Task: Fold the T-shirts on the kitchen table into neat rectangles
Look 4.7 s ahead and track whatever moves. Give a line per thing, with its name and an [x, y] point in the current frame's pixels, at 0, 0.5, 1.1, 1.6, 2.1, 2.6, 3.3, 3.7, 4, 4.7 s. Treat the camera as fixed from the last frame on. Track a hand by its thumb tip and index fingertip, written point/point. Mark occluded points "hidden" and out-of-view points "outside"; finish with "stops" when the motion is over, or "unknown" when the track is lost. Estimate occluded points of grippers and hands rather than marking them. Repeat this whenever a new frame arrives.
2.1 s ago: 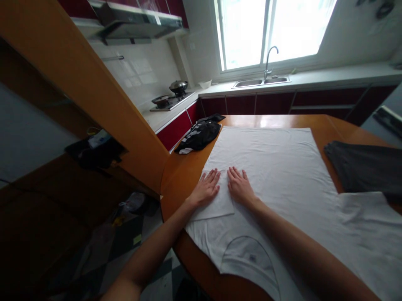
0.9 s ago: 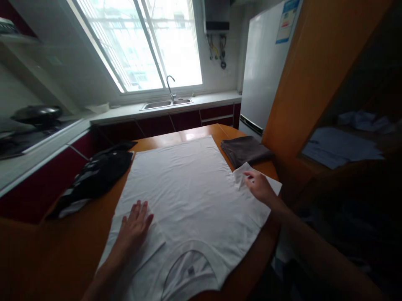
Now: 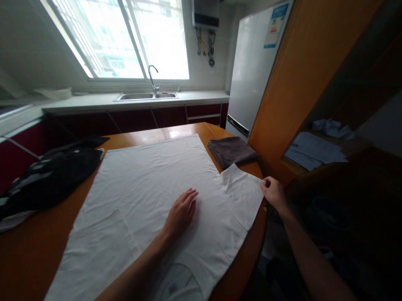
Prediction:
white T-shirt: [160, 194] [151, 197] [152, 196] [155, 193] [154, 196] [158, 195] [166, 199] [164, 198] [165, 199] [161, 199]
left hand: [195, 202]/[200, 194] [195, 202]/[196, 187] [203, 209]/[205, 194] [198, 217]/[205, 200] [198, 220]/[203, 202] [200, 212]/[202, 197] [146, 182]/[151, 170] [124, 223]/[126, 211] stops
right hand: [262, 184]/[261, 184] [202, 216]/[199, 210] [222, 183]/[216, 177] [218, 188]/[214, 178] [225, 219]/[226, 200] [217, 187]/[216, 173] [218, 181]/[216, 170] [206, 191]/[202, 182] [198, 185]/[196, 182] [204, 184]/[201, 176]

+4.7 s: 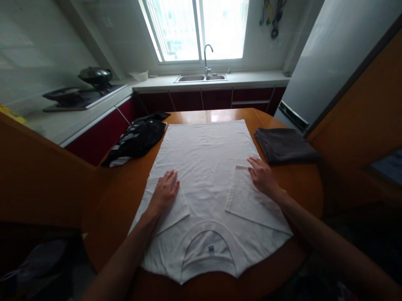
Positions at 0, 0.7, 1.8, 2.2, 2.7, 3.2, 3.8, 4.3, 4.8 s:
left hand: [178, 181]/[178, 172] [178, 181]/[178, 173] [178, 180]/[178, 172] [184, 186]/[178, 174] [185, 189]/[182, 176] [187, 191]/[186, 178] stops
right hand: [247, 170]/[244, 161] [270, 167]/[269, 156] [243, 200]/[243, 183] [232, 187]/[233, 175] [240, 182]/[238, 172] [239, 189]/[235, 177] [240, 190]/[237, 178] [239, 192]/[235, 180] [236, 194]/[231, 183]

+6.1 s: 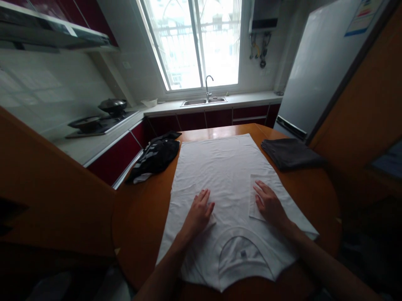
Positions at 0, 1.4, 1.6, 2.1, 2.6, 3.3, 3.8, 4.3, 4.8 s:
left hand: [213, 203]/[211, 191] [179, 202]/[177, 191] [179, 202]/[176, 191] [191, 220]/[189, 203] [198, 223]/[201, 207] [192, 286]/[196, 286] [190, 280]/[194, 284] [188, 222]/[189, 226] [167, 206]/[167, 205]
right hand: [258, 196]/[251, 187] [281, 188]/[275, 180] [280, 192]/[276, 183] [266, 203]/[264, 190] [258, 209]/[253, 196] [292, 260]/[282, 246] [295, 253]/[289, 256] [271, 200]/[271, 205] [281, 189]/[280, 187]

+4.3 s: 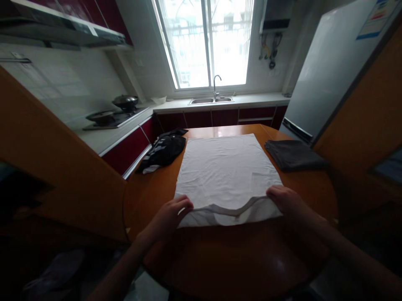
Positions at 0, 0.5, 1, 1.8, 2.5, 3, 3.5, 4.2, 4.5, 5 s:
white T-shirt: [225, 177] [225, 176] [226, 177] [225, 192] [225, 194] [225, 185] [225, 181] [225, 176] stops
left hand: [192, 208]/[192, 213] [173, 193]/[173, 193] [171, 223]/[169, 224] [154, 244]/[150, 252] [158, 238]/[159, 237] [155, 204]/[156, 202] [176, 187]/[175, 186] [178, 175]/[176, 175] [179, 175]/[177, 174] [205, 169]/[206, 167]
right hand: [270, 195]/[269, 200] [280, 186]/[280, 184] [298, 207]/[298, 210] [306, 238]/[307, 244] [299, 228]/[302, 230] [300, 193]/[305, 192] [274, 182]/[276, 180] [272, 172]/[274, 171] [272, 171]/[273, 171] [246, 169]/[245, 167]

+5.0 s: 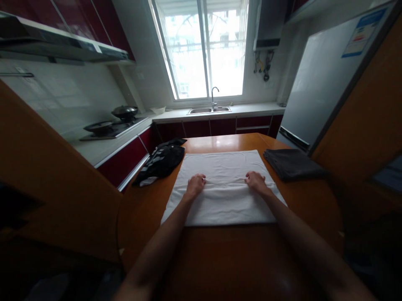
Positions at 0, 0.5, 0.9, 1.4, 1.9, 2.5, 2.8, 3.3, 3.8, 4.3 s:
left hand: [205, 180]/[206, 177] [219, 189]/[218, 179] [212, 187]/[213, 180] [180, 186]/[180, 187] [182, 183]/[182, 180] [212, 191]/[211, 182] [225, 200]/[225, 188] [230, 206]/[228, 192] [202, 197]/[200, 186] [187, 199]/[186, 190]
right hand: [246, 179]/[245, 177] [232, 186]/[232, 177] [243, 184]/[243, 176] [271, 182]/[271, 183] [271, 178]/[271, 177] [251, 189]/[254, 180] [236, 202]/[239, 188] [258, 200]/[261, 188] [264, 203]/[266, 193] [264, 201]/[266, 192]

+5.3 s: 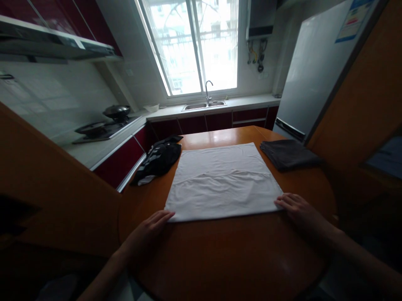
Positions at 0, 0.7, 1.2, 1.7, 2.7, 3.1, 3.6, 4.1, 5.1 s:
white T-shirt: [222, 180] [222, 183] [223, 207] [226, 218] [223, 197] [222, 196] [223, 197] [220, 185] [219, 175]
left hand: [160, 223]/[176, 216] [155, 224]/[167, 219] [139, 256]/[146, 252] [127, 231]/[136, 222] [177, 179]/[176, 180] [176, 178]/[175, 181] [179, 179]/[176, 181] [166, 171]/[164, 172] [146, 167]/[148, 165]
right hand: [287, 207]/[273, 204] [287, 207]/[281, 207] [313, 234]/[307, 232] [319, 212]/[311, 210] [258, 165]/[258, 167] [259, 165]/[260, 167] [258, 168]/[259, 169] [262, 155]/[264, 157] [282, 146]/[282, 145]

